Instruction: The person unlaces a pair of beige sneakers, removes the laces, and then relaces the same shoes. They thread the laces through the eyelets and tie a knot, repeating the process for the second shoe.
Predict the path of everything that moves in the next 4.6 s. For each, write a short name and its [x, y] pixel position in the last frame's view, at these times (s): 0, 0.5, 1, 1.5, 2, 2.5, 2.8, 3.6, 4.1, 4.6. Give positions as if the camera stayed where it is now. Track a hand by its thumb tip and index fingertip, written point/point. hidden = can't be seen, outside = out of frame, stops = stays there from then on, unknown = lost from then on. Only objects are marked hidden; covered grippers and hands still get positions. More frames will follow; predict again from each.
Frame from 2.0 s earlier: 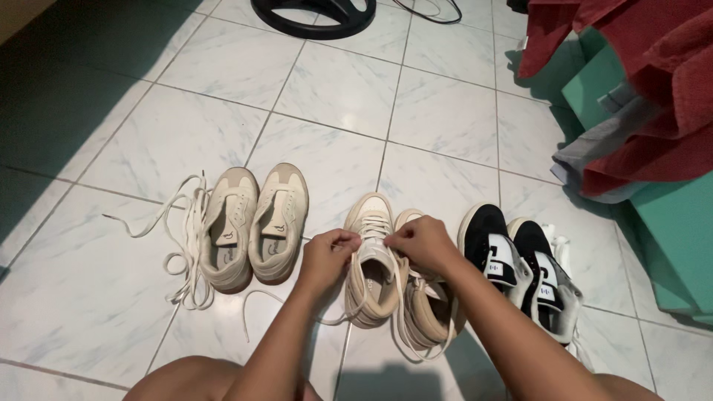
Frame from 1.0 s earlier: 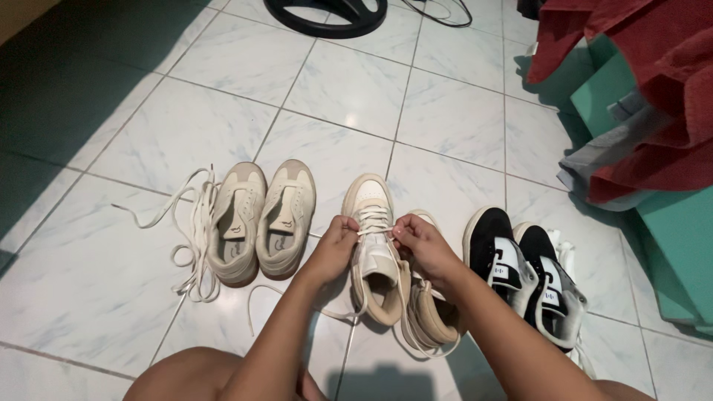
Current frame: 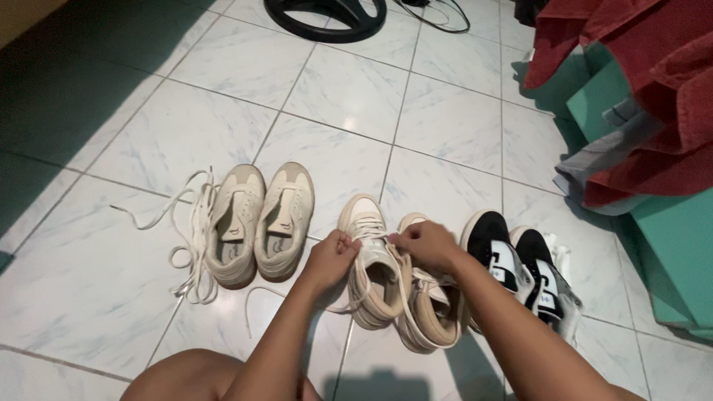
cream shoelace: [371, 233] [370, 234] [371, 232] [361, 232] [356, 231] [365, 228] [376, 231] [371, 231] [379, 240] [376, 241]
left hand: [357, 243]/[347, 247] [341, 234]/[336, 229] [340, 231]/[336, 235] [352, 240]/[338, 250] [312, 222]/[301, 228] [357, 242]/[328, 218] [361, 244]/[345, 232] [355, 238]/[348, 244] [364, 251]/[358, 255] [316, 217]/[300, 212]
right hand: [390, 241]/[405, 249] [407, 239]/[422, 241] [408, 244]/[419, 251] [390, 235]/[397, 245] [431, 218]/[438, 222] [397, 235]/[409, 245] [398, 245]/[402, 258] [392, 240]/[398, 250] [400, 256]/[407, 265] [457, 241]/[469, 234]

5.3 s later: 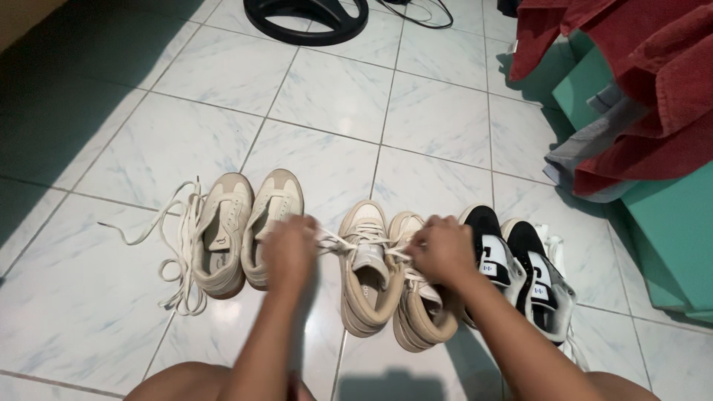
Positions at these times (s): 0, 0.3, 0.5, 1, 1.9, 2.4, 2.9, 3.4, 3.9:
cream shoelace: [368, 241] [368, 239] [362, 239] [362, 237] [379, 241] [381, 247] [375, 236] [373, 236] [366, 231]
left hand: [308, 230]/[313, 228] [215, 218]/[208, 219] [253, 216]/[235, 195] [317, 233]/[317, 230] [366, 249]/[359, 252] [355, 276]/[337, 285] [371, 238]/[360, 236] [365, 239]/[351, 246] [334, 234]/[327, 230]
right hand: [410, 251]/[418, 250] [513, 245]/[515, 245] [508, 240]/[515, 241] [394, 259]/[399, 246] [411, 260]/[411, 256] [419, 279]/[422, 287] [385, 237]/[395, 236] [385, 231]/[384, 240] [387, 234]/[392, 230]

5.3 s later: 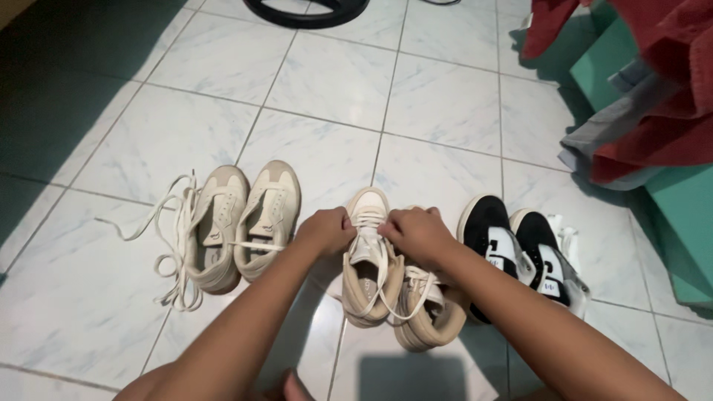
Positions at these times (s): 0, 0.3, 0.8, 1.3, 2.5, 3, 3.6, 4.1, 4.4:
left hand: [351, 230]/[343, 230] [346, 225]/[346, 230] [347, 228]/[342, 232] [344, 228]/[333, 234] [347, 222]/[345, 228] [308, 217]/[300, 221] [347, 223]/[341, 230] [326, 218]/[325, 208] [349, 230]/[349, 224]
right hand: [381, 230]/[391, 232] [384, 226]/[395, 236] [384, 227]/[390, 230] [385, 223]/[393, 225] [382, 224]/[392, 232] [399, 226]/[411, 226] [388, 227]/[402, 233] [407, 227]/[410, 216] [399, 232]/[394, 226]

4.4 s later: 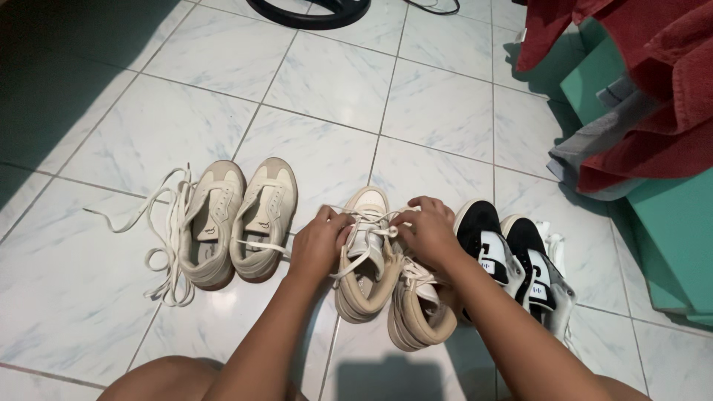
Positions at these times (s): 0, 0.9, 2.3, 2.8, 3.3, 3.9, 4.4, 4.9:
cream shoelace: [368, 224] [369, 222] [372, 220] [373, 216] [375, 219] [372, 218] [381, 208] [374, 209]
left hand: [351, 229]/[350, 224] [356, 229]/[344, 233] [351, 216]/[354, 212] [298, 194]/[295, 196] [356, 224]/[354, 220] [337, 205]/[333, 213] [154, 186]/[151, 189] [359, 217]/[346, 224]
right hand: [398, 234]/[394, 228] [402, 235]/[408, 230] [396, 229]/[395, 223] [444, 229]/[448, 226] [398, 235]/[399, 230] [405, 236]/[411, 235] [509, 242]/[514, 244] [417, 230]/[412, 217]

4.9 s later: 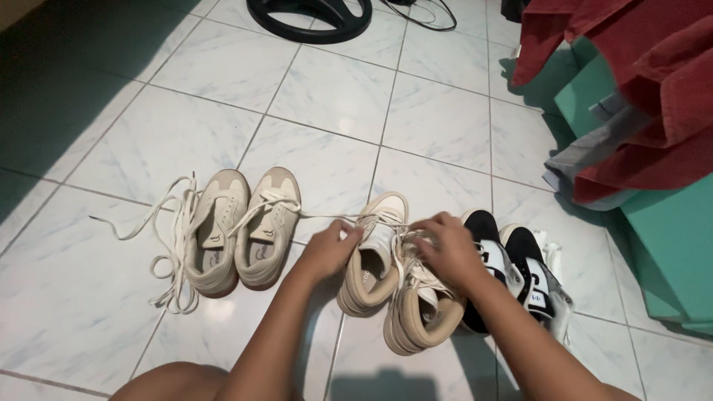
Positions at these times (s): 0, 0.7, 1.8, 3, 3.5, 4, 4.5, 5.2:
beige high-top sneaker: [372, 256] [371, 259] [372, 269] [372, 269] [368, 271] [372, 268] [370, 268] [370, 276]
cream shoelace: [379, 222] [379, 229] [371, 234] [380, 243] [375, 239] [375, 232] [372, 231] [371, 241]
left hand: [364, 229]/[350, 236] [351, 288]/[326, 272] [332, 235]/[336, 224] [368, 253]/[366, 251] [363, 231]/[358, 227] [363, 226]/[358, 226] [362, 228]/[355, 227] [359, 234]/[351, 229]
right hand: [420, 242]/[416, 230] [465, 215]/[472, 216] [414, 262]/[422, 243] [397, 231]/[398, 231] [383, 232]/[385, 233] [384, 227]/[387, 224] [383, 225]/[383, 227] [386, 236]/[395, 237]

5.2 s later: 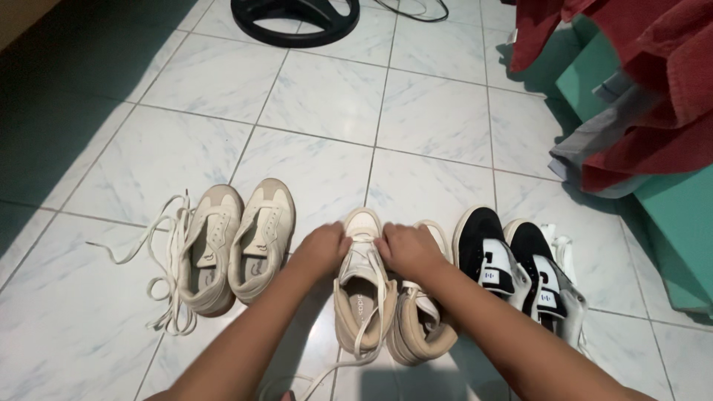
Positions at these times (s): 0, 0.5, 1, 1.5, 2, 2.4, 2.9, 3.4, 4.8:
beige high-top sneaker: [363, 282] [363, 280] [362, 284] [365, 278] [361, 276] [356, 279] [356, 276] [353, 275] [353, 271]
cream shoelace: [363, 245] [362, 241] [363, 244] [368, 237] [360, 235] [360, 240] [359, 232] [361, 233] [352, 233]
left hand: [351, 239]/[343, 234] [347, 240]/[340, 235] [345, 232]/[337, 231] [347, 233]/[341, 231] [343, 236]/[334, 241] [330, 243]/[332, 231] [337, 233]/[333, 232] [343, 229]/[336, 233] [272, 211]/[266, 211]
right hand: [378, 240]/[388, 240] [379, 241]/[384, 242] [383, 240]/[394, 244] [388, 242]/[396, 236] [383, 237]/[393, 244] [393, 244]/[401, 243] [381, 235]/[391, 247] [378, 238]/[397, 239] [436, 223]/[446, 227]

